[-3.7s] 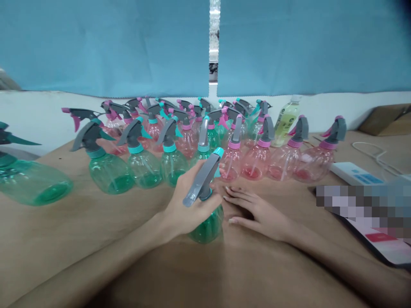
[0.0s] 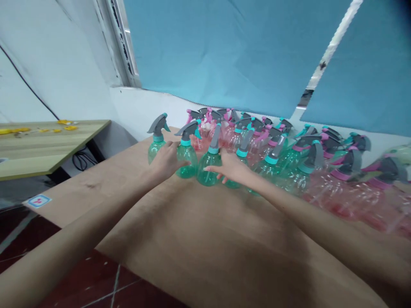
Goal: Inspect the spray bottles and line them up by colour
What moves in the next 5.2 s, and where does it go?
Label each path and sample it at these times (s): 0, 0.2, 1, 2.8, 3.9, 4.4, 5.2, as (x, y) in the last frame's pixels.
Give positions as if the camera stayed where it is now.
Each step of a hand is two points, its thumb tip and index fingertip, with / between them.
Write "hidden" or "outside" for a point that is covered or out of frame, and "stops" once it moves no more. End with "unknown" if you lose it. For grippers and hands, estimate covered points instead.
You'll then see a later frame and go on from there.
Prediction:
green spray bottle with grey head: (209, 167) (210, 170) (308, 260) (362, 231) (352, 229) (349, 230) (345, 231)
left hand: (189, 161)/(183, 146) (184, 161)/(176, 147) (326, 219)/(323, 189) (360, 210)/(358, 210) (362, 209)/(371, 196) (352, 211)/(372, 195) (352, 218)/(367, 199)
right hand: (203, 169)/(213, 151) (203, 173)/(215, 154) (299, 283)/(291, 225) (322, 237)/(305, 211) (322, 236)/(305, 212) stops

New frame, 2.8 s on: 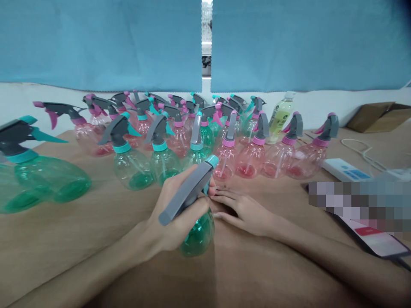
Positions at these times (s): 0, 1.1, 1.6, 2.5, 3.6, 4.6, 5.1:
left hand: (207, 196)/(206, 196) (211, 193)/(222, 174) (209, 195)/(223, 173) (213, 202)/(221, 178) (203, 203)/(213, 190) (207, 200)/(215, 184) (205, 199)/(211, 191)

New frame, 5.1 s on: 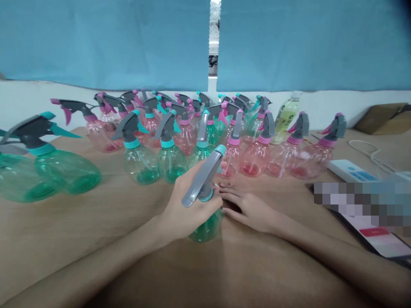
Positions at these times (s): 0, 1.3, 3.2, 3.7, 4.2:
green spray bottle with grey head: (205, 215) hidden hidden hidden (199, 205)

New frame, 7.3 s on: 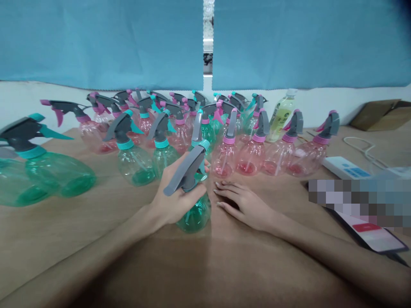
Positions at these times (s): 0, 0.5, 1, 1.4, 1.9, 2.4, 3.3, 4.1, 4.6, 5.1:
green spray bottle with grey head: hidden (192, 205) (192, 204) (186, 207) (120, 231) (82, 216) (105, 176) (102, 176) (99, 170) (99, 170)
green spray bottle with grey head: (136, 163) (136, 163) (136, 163) (136, 163) (136, 163) (136, 163) (135, 169) (132, 177) (115, 224) (153, 259)
right hand: (221, 206)/(213, 193) (221, 206)/(213, 193) (220, 206)/(213, 192) (217, 208)/(211, 196) (92, 278)/(117, 212) (49, 247)/(80, 195) (114, 175)/(137, 150) (112, 186)/(133, 157) (101, 242)/(130, 203) (138, 293)/(167, 222)

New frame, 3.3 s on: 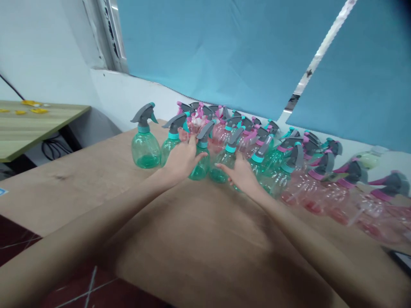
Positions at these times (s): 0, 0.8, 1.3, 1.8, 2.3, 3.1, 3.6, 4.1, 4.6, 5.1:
green spray bottle with grey head: (225, 164) (224, 170) (234, 203) (273, 244) (292, 230) (308, 222) (303, 223) stops
left hand: (203, 154)/(194, 139) (204, 152)/(199, 142) (250, 198)/(236, 159) (303, 216)/(304, 195) (312, 209)/(321, 200) (324, 204)/(326, 204) (321, 204)/(324, 200) (314, 204)/(316, 205) (317, 204)/(321, 202) (317, 205)/(322, 203)
right hand: (216, 163)/(229, 150) (218, 172)/(227, 154) (227, 212)/(239, 190) (266, 265)/(271, 219) (299, 250)/(286, 218) (296, 242)/(283, 212) (296, 239)/(283, 213) stops

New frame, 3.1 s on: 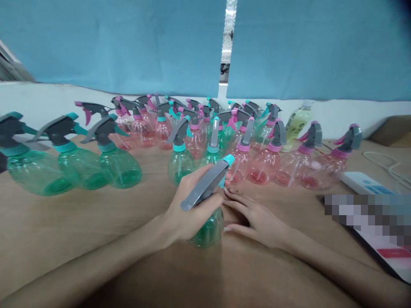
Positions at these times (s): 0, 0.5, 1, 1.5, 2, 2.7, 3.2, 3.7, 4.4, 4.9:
right hand: (228, 231)/(221, 201) (229, 227)/(221, 201) (229, 225)/(221, 200) (229, 225)/(221, 200) (228, 225)/(222, 199) (230, 218)/(223, 201) stops

